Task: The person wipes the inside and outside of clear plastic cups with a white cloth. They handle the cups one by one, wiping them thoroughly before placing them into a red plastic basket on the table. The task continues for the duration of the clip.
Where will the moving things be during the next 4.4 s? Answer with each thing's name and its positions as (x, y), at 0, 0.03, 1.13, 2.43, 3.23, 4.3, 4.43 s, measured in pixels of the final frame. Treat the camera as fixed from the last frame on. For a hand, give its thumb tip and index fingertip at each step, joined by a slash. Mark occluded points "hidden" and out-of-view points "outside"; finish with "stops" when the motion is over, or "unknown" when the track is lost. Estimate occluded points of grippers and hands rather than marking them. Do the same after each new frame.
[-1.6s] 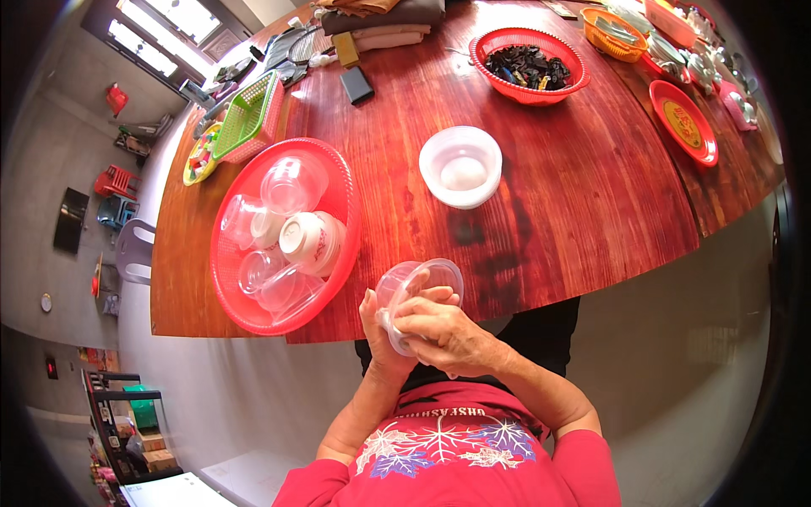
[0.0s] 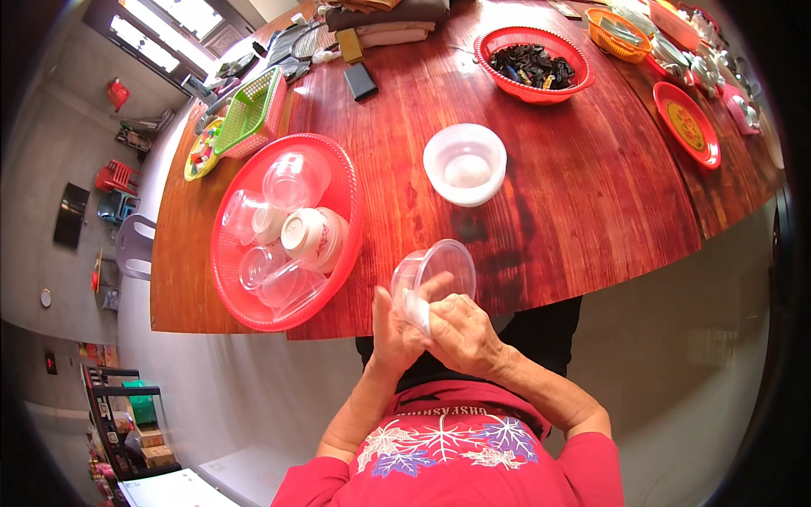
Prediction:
clear plastic cup: (433, 285) (429, 281) (433, 301) (432, 313) (430, 303) (435, 300) (421, 294)
white cloth: (419, 313) (418, 310) (404, 288) (417, 257) (425, 309) (430, 337) (450, 353)
right hand: (421, 337)/(424, 317) (421, 337)/(423, 317) (415, 314)/(406, 298) (427, 290)/(423, 252) (436, 304)/(424, 274) (425, 350)/(408, 334) (454, 351)/(436, 338)

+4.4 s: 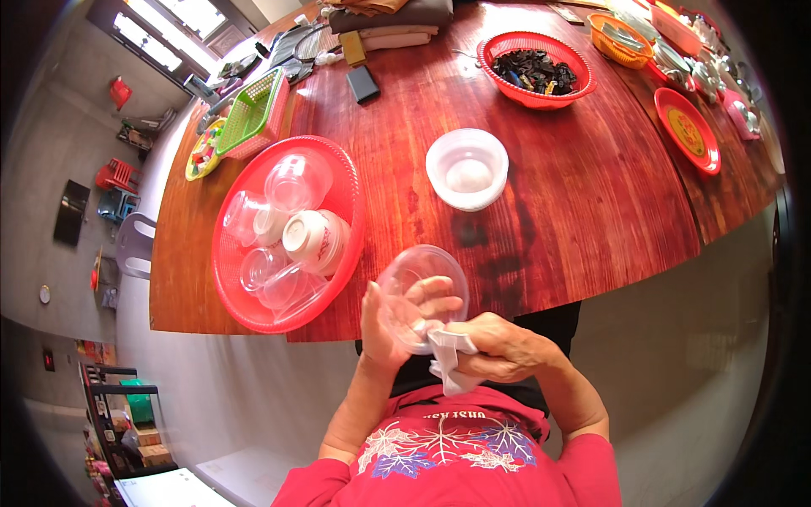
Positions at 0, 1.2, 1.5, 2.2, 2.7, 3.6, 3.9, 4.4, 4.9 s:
clear plastic cup: (422, 298) (447, 309) (451, 321) (445, 283) (441, 267) (241, 212) (254, 214) (247, 215) (237, 217)
white cloth: (450, 356) (456, 317) (471, 268) (479, 237) (508, 240) (483, 264) (482, 267) (478, 270) (476, 270)
left hand: (367, 284)/(418, 257) (436, 329)/(410, 261) (464, 338)/(447, 291) (408, 285)/(406, 296) (419, 295)/(387, 251) (221, 209)/(229, 222) (228, 207)/(250, 230) (268, 182)/(238, 176) (437, 164)/(420, 153)
right hand: (454, 355)/(436, 341) (448, 342)/(474, 331) (464, 300)/(482, 278) (485, 247)/(473, 227) (484, 279)/(490, 240) (479, 269)/(486, 267) (480, 269)/(493, 274) (476, 279)/(483, 273) (473, 279)/(478, 269)

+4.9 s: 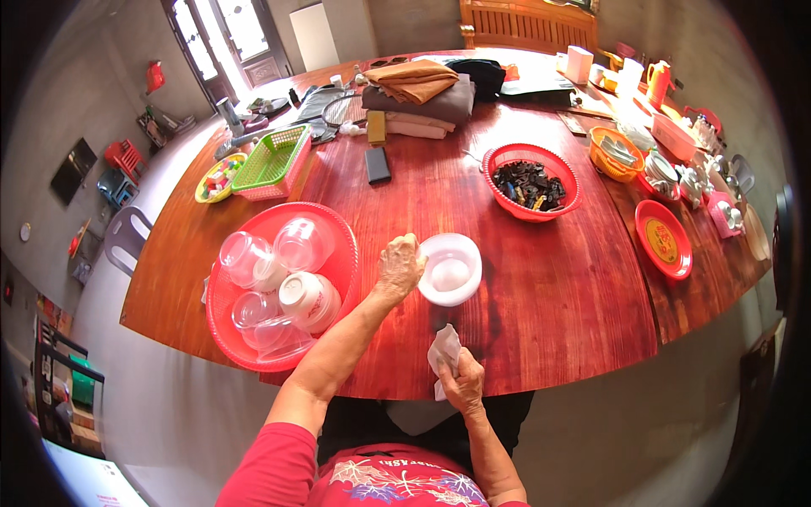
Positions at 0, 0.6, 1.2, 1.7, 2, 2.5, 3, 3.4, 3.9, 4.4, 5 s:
clear plastic cup: (449, 267) (437, 255) (420, 336) (419, 367) (432, 367) (424, 359) (416, 358) (422, 369) (415, 374) (409, 370) (399, 365)
white cloth: (445, 354) (455, 353) (420, 363) (428, 342) (459, 351) (409, 374) (402, 359) (421, 337) (407, 355) (396, 353) (434, 335)
left hand: (429, 256)/(416, 243) (400, 242)/(393, 247) (417, 346)/(418, 332) (420, 361)/(417, 344) (424, 377)/(421, 347) (420, 390)/(424, 360) (415, 385)/(420, 355) (420, 404)/(430, 379) (421, 406)/(428, 381) (410, 392)/(415, 372) (391, 374)/(390, 374)
right hand: (441, 361)/(447, 353) (451, 356)/(455, 345) (422, 373)/(425, 357) (416, 383)/(427, 338) (439, 363)/(450, 336) (418, 375)/(413, 351) (408, 381)/(406, 352) (427, 349)/(424, 335) (413, 368)/(413, 353) (404, 374)/(405, 354) (434, 357)/(437, 341)

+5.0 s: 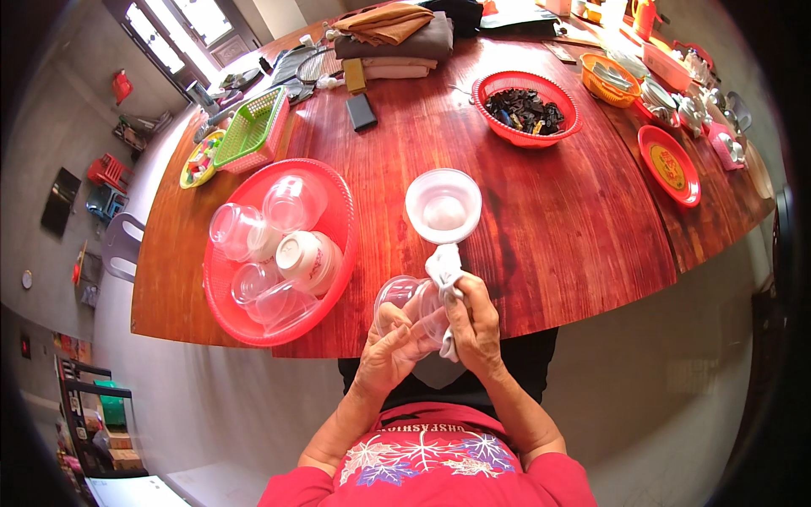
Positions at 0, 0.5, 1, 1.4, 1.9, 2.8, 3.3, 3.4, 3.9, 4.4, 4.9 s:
clear plastic cup: (412, 316) (411, 319) (419, 309) (420, 317) (441, 327) (428, 324) (440, 318) (442, 320) (437, 329) (419, 319) (414, 318)
white cloth: (445, 276) (438, 275) (399, 326) (419, 290) (432, 283) (404, 304) (426, 285) (422, 297) (418, 298) (408, 309) (400, 328)
left hand: (404, 326)/(403, 327) (396, 322)/(398, 322) (404, 321)/(409, 312) (418, 334)/(420, 321) (444, 361)/(444, 352) (438, 350)/(438, 326) (453, 350)/(447, 331) (452, 352)/(446, 310) (441, 363)/(440, 352) (429, 347)/(426, 331) (413, 344)/(408, 326)
right hand: (449, 302)/(449, 283) (442, 304)/(442, 283) (424, 347)/(417, 328) (436, 314)/(431, 300) (444, 286)/(443, 285) (428, 314)/(420, 303) (446, 294)/(441, 284) (443, 306)/(437, 295) (434, 297)/(431, 292) (431, 319)/(425, 307) (424, 322)/(421, 312)

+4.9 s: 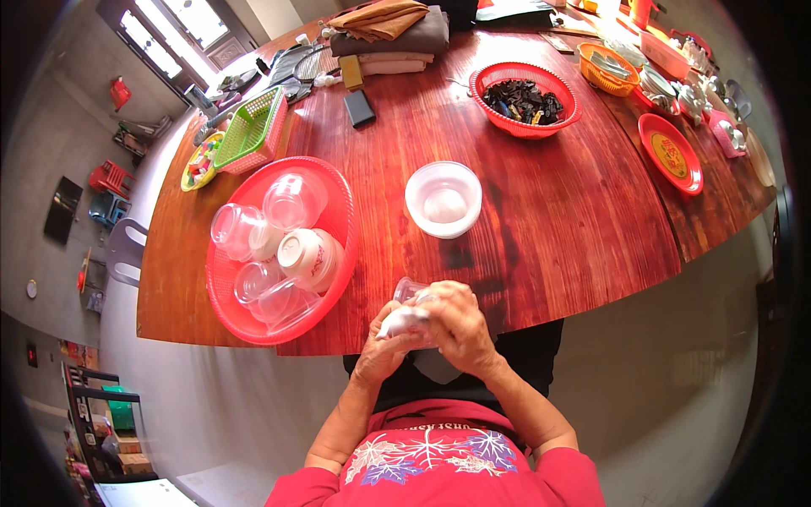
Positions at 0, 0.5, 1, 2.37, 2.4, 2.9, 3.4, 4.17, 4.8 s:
clear plastic cup: (418, 312) (420, 318) (432, 331) (424, 336) (424, 336) (410, 307) (416, 311) (426, 292) (428, 316)
white cloth: (404, 322) (403, 308) (419, 296) (414, 299) (417, 291) (404, 304) (449, 265) (480, 263) (426, 315)
left hand: (418, 338)/(412, 320) (416, 351)/(416, 322) (436, 360)/(428, 352) (437, 371)/(430, 356) (436, 373)/(427, 359) (407, 333)/(405, 294) (391, 342)/(395, 282) (418, 313)/(390, 268) (399, 298)/(425, 280)
right hand: (428, 316)/(425, 306) (426, 321)/(422, 312) (427, 290)/(423, 292) (430, 297)/(424, 286) (435, 290)/(426, 285) (423, 332)/(409, 311) (461, 288)/(453, 268) (462, 291)/(463, 274) (436, 328)/(431, 302)

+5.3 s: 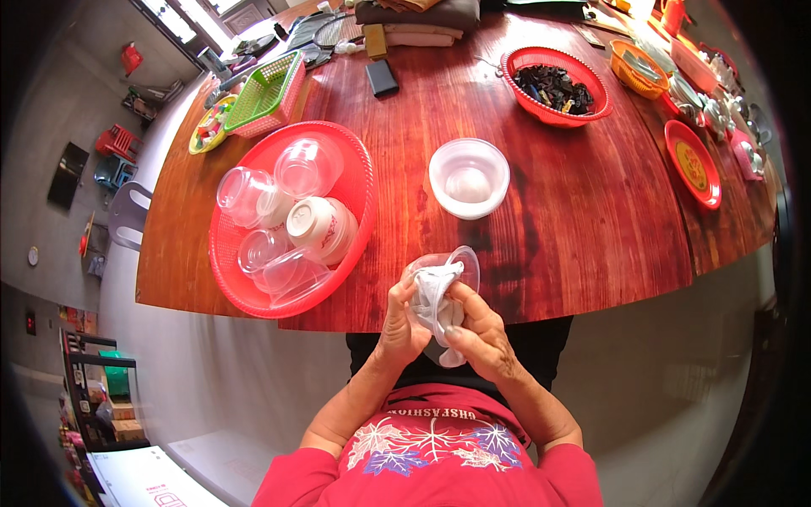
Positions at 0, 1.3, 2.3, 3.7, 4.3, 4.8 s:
clear plastic cup: (442, 289) (435, 292) (438, 307) (442, 305) (440, 301) (435, 296)
white cloth: (435, 298) (429, 330) (421, 320) (435, 241) (436, 287) (433, 333)
right hand: (435, 343)/(430, 286) (418, 362)/(413, 324) (444, 340)/(432, 324) (445, 280)/(443, 242) (455, 313)/(446, 286) (442, 337)/(429, 325)

